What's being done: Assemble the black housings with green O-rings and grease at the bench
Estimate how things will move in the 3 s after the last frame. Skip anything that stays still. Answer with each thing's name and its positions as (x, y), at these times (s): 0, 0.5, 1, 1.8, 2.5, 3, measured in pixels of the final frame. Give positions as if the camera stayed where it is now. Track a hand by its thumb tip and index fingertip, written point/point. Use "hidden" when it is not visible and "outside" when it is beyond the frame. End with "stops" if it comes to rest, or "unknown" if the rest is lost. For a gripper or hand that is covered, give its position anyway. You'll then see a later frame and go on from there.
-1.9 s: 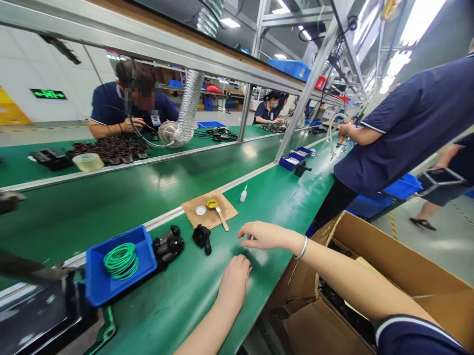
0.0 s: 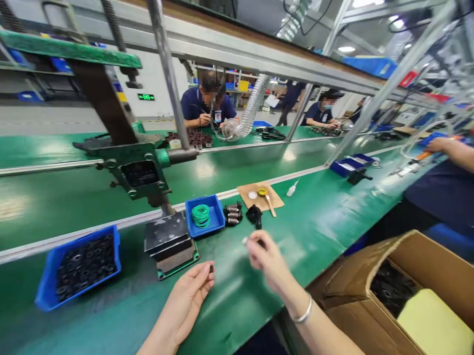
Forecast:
metal rotor with black impeller: (256, 243) (263, 234) (224, 272) (210, 282) (208, 281) (204, 282)
left hand: (209, 270)/(212, 263) (216, 268)/(216, 262) (210, 275)/(212, 268) (196, 282)/(196, 266) (203, 293)/(202, 276) (197, 288)/(197, 278)
right hand: (256, 239)/(258, 239) (259, 232)/(261, 231) (218, 274)/(220, 269) (212, 274)/(211, 276) (210, 276)/(207, 275) (210, 290)/(216, 272)

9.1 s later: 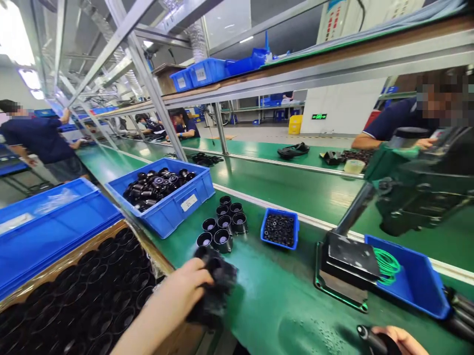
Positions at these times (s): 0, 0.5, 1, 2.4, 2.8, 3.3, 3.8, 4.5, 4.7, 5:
metal rotor with black impeller: hidden (378, 344) (379, 343) (387, 341) (386, 343) outside outside outside outside (382, 353)
bunch of black cup housings: (213, 286) (222, 247) (223, 242) stops
black cylindrical housing: hidden (241, 258) (256, 282) (287, 297) (287, 296) (301, 305) (323, 326) (347, 330) (338, 336) (346, 339)
left hand: (193, 287)/(206, 288) (234, 247)/(237, 240) (257, 289)/(254, 292) (289, 306)/(274, 258) (300, 301)/(278, 269) (305, 297)/(296, 290) (319, 303)/(321, 305) (357, 348)/(346, 308) outside/(359, 320) outside/(364, 337)

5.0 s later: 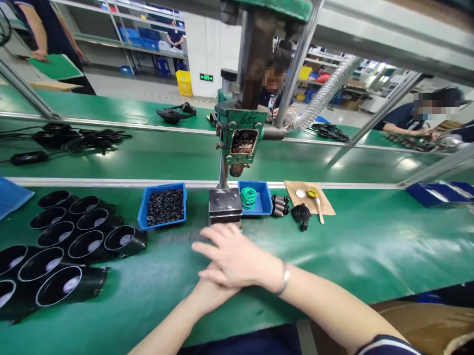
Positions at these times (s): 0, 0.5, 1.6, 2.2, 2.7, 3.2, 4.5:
metal rotor with black impeller: (244, 263) (240, 263) (235, 258) (236, 258) (235, 257) (236, 257) (232, 258)
black cylindrical housing: (230, 268) (238, 265) (234, 260) (235, 260) (235, 259) (236, 259) (231, 260)
green O-ring: hidden hidden hidden (252, 197) (236, 258) (235, 268) (232, 260)
wooden grease brush: (319, 208) (319, 208) (319, 208) (319, 208) (319, 208) (319, 208) (324, 193)
left hand: (242, 279)/(241, 256) (244, 277)/(239, 253) (239, 268)/(231, 247) (239, 275)/(229, 242) (223, 260)/(228, 259) (223, 266)/(227, 272) (236, 265)/(230, 239)
right hand: (204, 277)/(200, 245) (271, 247)/(251, 250) (262, 208)/(262, 209) (255, 200)/(255, 201) (245, 264)/(247, 257) (245, 273)/(241, 270) (329, 193)/(327, 194)

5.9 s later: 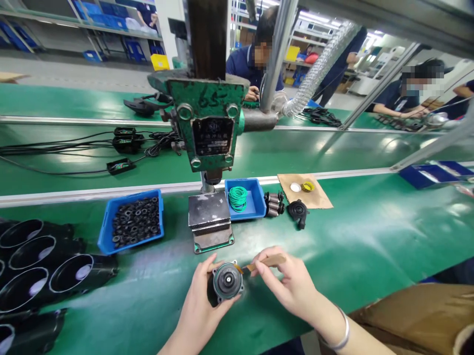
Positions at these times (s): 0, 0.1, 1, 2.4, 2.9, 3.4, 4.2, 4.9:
metal rotor with black impeller: (228, 280) (228, 280) (231, 279) (226, 279) (222, 277) (219, 275) (225, 273) (229, 275)
green O-ring: (228, 282) (228, 282) (231, 281) (226, 281) (222, 279) (219, 277) (225, 276) (230, 277)
wooden grease brush: (262, 264) (267, 276) (239, 318) (248, 270) (326, 197) (315, 200) (312, 205) (312, 205)
black pump cover with spouts: (298, 212) (298, 212) (298, 212) (298, 212) (298, 212) (298, 212) (298, 232) (267, 266)
left hand: (231, 290)/(214, 257) (233, 289)/(214, 256) (228, 289)/(211, 259) (226, 296)/(216, 247) unknown
right hand: (262, 270)/(260, 271) (266, 283)/(263, 283) (232, 315)/(223, 312) (263, 313)/(253, 290) (328, 210)/(322, 198) (323, 209)/(313, 197) (298, 235)/(298, 231) (271, 267)/(269, 258)

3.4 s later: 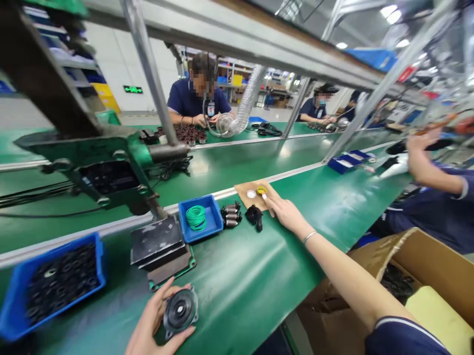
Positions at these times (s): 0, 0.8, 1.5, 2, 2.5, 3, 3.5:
metal rotor with black impeller: (180, 309) (188, 304) (192, 304) hidden hidden hidden hidden
green O-ring: (181, 311) (188, 307) (192, 306) hidden hidden hidden hidden
black pump cover with spouts: (254, 216) (256, 236) (232, 278) (180, 312) (179, 313) (179, 312) (193, 304)
left hand: (188, 318)/(173, 282) (192, 321)/(175, 284) (194, 324)/(183, 289) (194, 325)/(183, 291) (193, 327)/(182, 292) (193, 327)/(182, 292) (194, 325)/(188, 294)
right hand: (276, 209)/(266, 201) (257, 239)/(257, 234) (236, 279)/(233, 270) (189, 313)/(181, 301) (189, 315)/(174, 306) (190, 315)/(176, 306) (189, 316)/(189, 301)

